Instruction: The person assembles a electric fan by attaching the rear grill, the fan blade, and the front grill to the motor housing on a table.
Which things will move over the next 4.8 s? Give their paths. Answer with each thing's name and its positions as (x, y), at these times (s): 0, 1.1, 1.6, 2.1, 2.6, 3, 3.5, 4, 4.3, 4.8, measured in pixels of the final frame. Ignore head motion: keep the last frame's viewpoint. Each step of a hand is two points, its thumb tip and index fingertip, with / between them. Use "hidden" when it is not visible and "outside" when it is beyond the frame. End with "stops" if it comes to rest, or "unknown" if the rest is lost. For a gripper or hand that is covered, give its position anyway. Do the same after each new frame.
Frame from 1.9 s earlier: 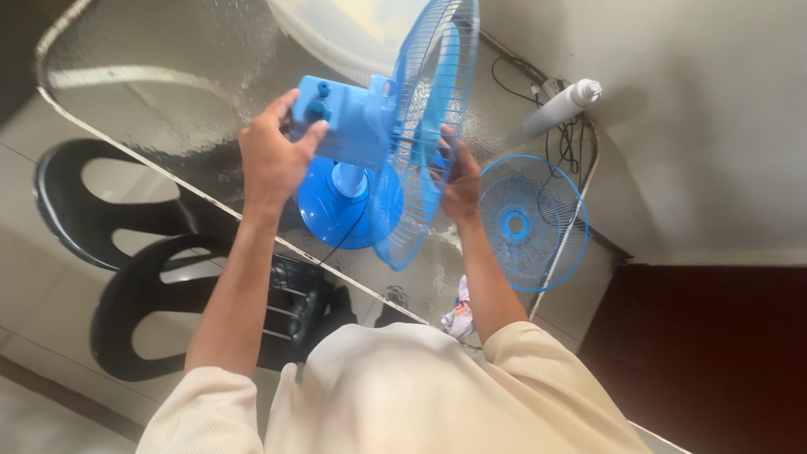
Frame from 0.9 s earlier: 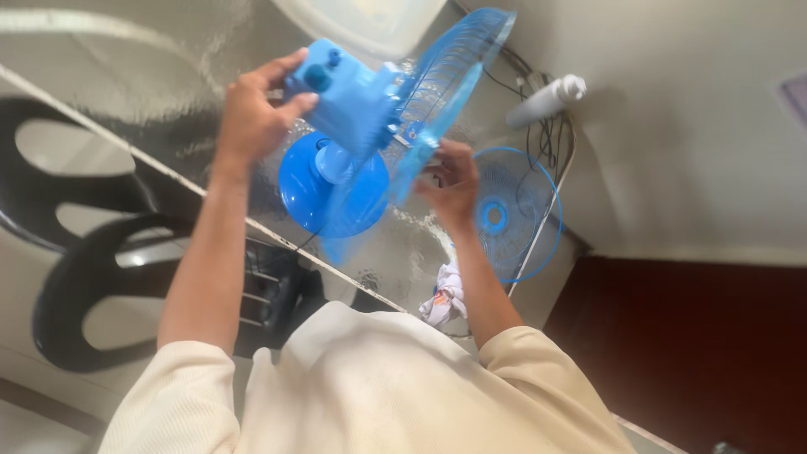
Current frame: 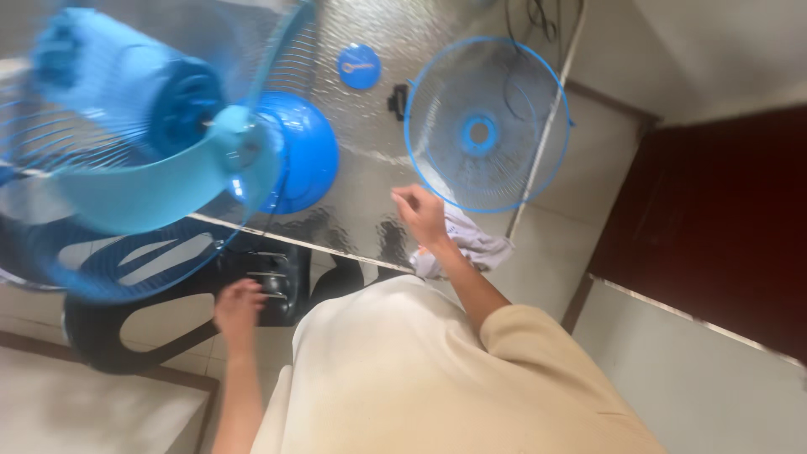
light blue three-blade fan propeller: (236, 137) (236, 137) (236, 137) (236, 137) (236, 137) (236, 137) (219, 98) (206, 98) stops
small blue blade lock nut: hidden (503, 195) (420, 249) (337, 215) (209, 163) (75, 112) (35, 122) (11, 101) (86, 102) (220, 84)
crumpled white cloth: (469, 246) (516, 240) (459, 229) stops
left hand: (250, 283)/(250, 279) (552, 287)/(562, 293) outside/(651, 450) outside (291, 203)/(280, 178) (244, 178)/(216, 158) (235, 146)/(194, 125) (232, 134)/(203, 113) (231, 132)/(203, 113) (234, 134)/(217, 127)
right hand: (395, 197)/(395, 194) (522, 240)/(514, 239) (417, 237)/(414, 216) (405, 221)/(404, 202) (355, 158)/(359, 140) (332, 134)/(335, 111) (305, 140)/(311, 115) (290, 133)/(289, 114) (330, 132)/(310, 127) (378, 126)/(357, 110)

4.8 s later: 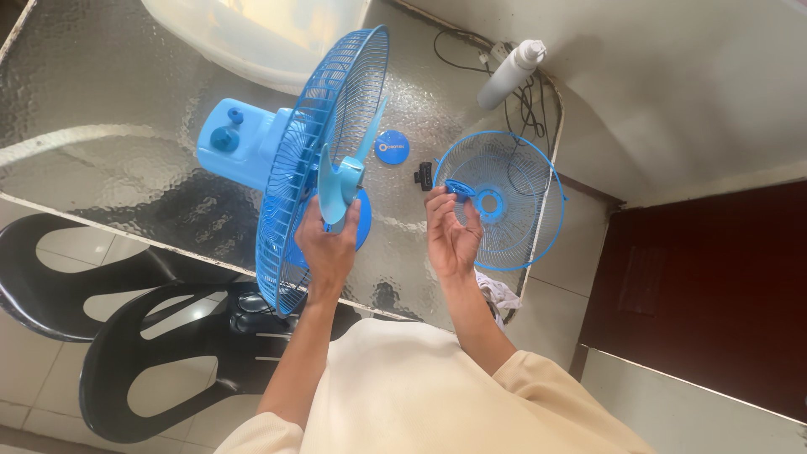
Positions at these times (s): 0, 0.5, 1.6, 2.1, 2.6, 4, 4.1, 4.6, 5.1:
small blue blade lock nut: (459, 189) (379, 190) (357, 194) (357, 198) (373, 214) (364, 212) (364, 215) (373, 251) (372, 251)
right hand: (471, 204)/(451, 190) (378, 204)/(381, 181) (379, 182)/(371, 206) (373, 199)/(372, 185) (369, 215)/(373, 188) (370, 202)/(372, 185) (367, 207)/(372, 181) (361, 215)/(371, 194) (367, 193)/(359, 195)

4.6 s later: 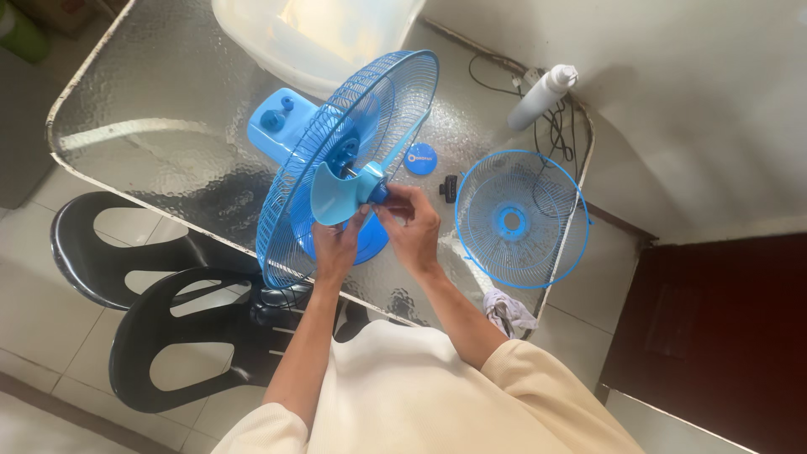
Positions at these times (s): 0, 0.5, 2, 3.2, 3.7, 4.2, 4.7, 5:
light blue three-blade fan propeller: (367, 182) (365, 175) (365, 177) (376, 165) (379, 167) (379, 166) (371, 172) (365, 174)
small blue blade lock nut: (378, 193) (375, 188) (376, 189) (387, 173) (392, 173) (392, 173) (384, 184) (376, 186)
left hand: (365, 207)/(363, 201) (363, 201)/(362, 196) (362, 204)/(358, 199) (379, 193)/(372, 187) (381, 192)/(370, 174) (383, 192)/(376, 183) (372, 199)/(363, 185) (374, 200)/(365, 187)
right hand: (377, 208)/(388, 189) (385, 188)/(377, 191) (383, 183)/(391, 208) (399, 162)/(385, 189) (404, 160)/(383, 186) (402, 167)/(397, 185) (398, 172)/(383, 199) (386, 185)/(378, 207)

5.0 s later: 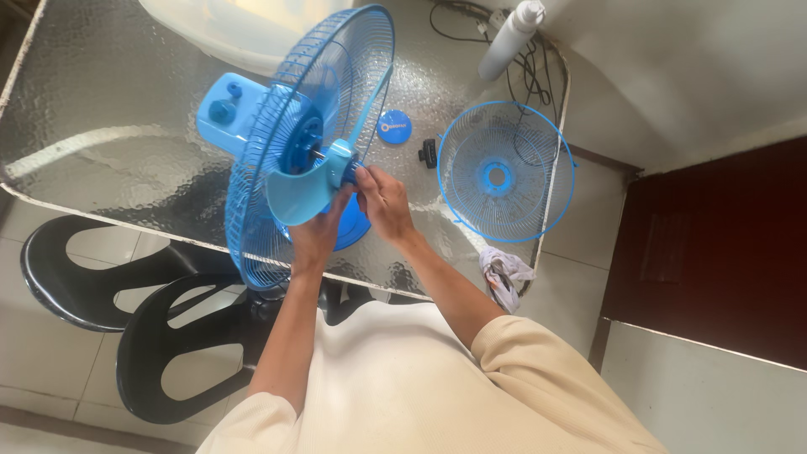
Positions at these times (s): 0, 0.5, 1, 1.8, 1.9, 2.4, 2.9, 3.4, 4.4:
blue electric fan body with rear grill: (290, 139) (281, 148) (286, 153) (273, 149) (273, 148) (270, 136) (278, 132) stops
light blue three-blade fan propeller: (337, 161) (332, 166) (337, 171) (319, 186) (316, 184) (307, 177) stops
small blue blade lock nut: (352, 172) (318, 187) stops
round blue wire front grill: (503, 173) (503, 173) (514, 175) (520, 174) (520, 175) (531, 182) (450, 251) (443, 313) (426, 341)
left hand: (351, 188)/(339, 176) (344, 187)/(327, 175) (339, 185)/(333, 176) (303, 185)/(308, 179) (299, 181)/(307, 177) (293, 192)/(283, 180) (384, 332)/(361, 283) (394, 345)/(359, 334) (276, 409)/(248, 400)
right hand: (362, 169)/(358, 193) (484, 207)/(491, 207) (537, 218)/(534, 221) (532, 227)/(538, 216) (530, 228)/(537, 216) (555, 242)/(557, 227) (547, 260)/(529, 254) (519, 228)/(506, 244) (506, 225)/(500, 230)

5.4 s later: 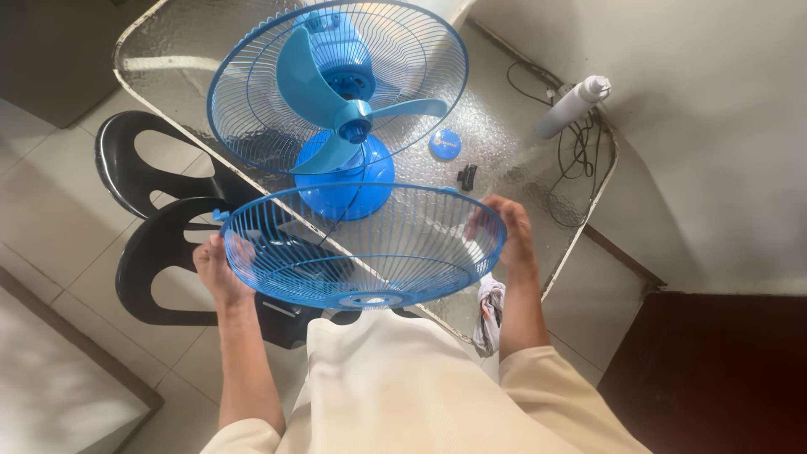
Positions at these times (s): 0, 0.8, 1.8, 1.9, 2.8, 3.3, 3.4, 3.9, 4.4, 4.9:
round blue wire front grill: (366, 250) (350, 147) (340, 104) (340, 102) (346, 99) (351, 102) (350, 102) (353, 109) stops
left hand: (211, 241)/(236, 253) (203, 171)/(206, 160) (200, 132)/(196, 117) (201, 132)/(198, 116) (213, 139)/(223, 130) (221, 148)/(227, 147) (222, 152)/(228, 148) (295, 186)/(295, 182) (309, 181)/(305, 177) (307, 185)/(305, 183)
right hand: (512, 210)/(479, 218) (489, 104)/(482, 110) (472, 50)/(468, 63) (472, 50)/(468, 62) (474, 55)/(467, 55) (478, 57)/(471, 57) (479, 56)/(470, 55) (478, 59)/(470, 57) stops

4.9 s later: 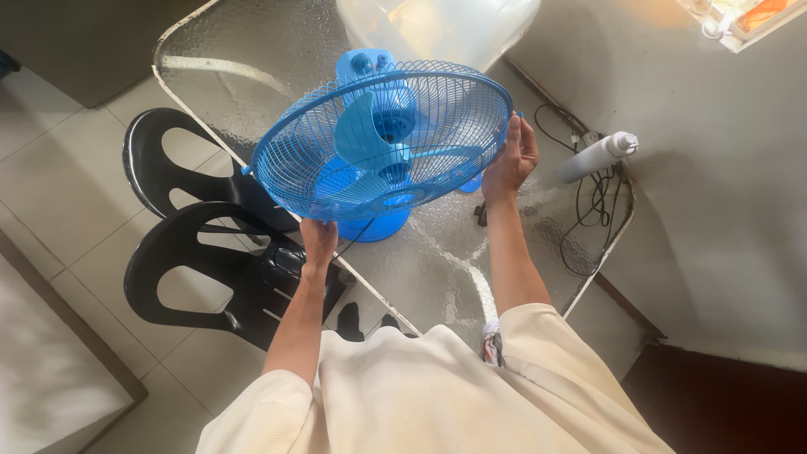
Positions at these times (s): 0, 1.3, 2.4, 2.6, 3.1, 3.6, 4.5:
blue electric fan body with rear grill: (391, 125) (383, 126) (380, 126) (371, 124) (372, 126) (380, 126) (380, 125)
round blue wire front grill: (383, 148) (373, 150) (361, 144) (361, 144) (362, 146) (377, 153) (393, 152)
left hand: (330, 211)/(328, 208) (320, 204)/(322, 203) (444, 150)/(436, 105) (504, 157)/(528, 99) (175, 231)/(213, 212) (307, 190)/(325, 188) (330, 201)/(329, 203)
right hand: (516, 122)/(510, 118) (511, 120)/(506, 118) (511, 123)/(502, 118) (515, 118)/(505, 119) (499, 158)/(491, 148) (522, 129)/(498, 119) (517, 89)/(506, 94)

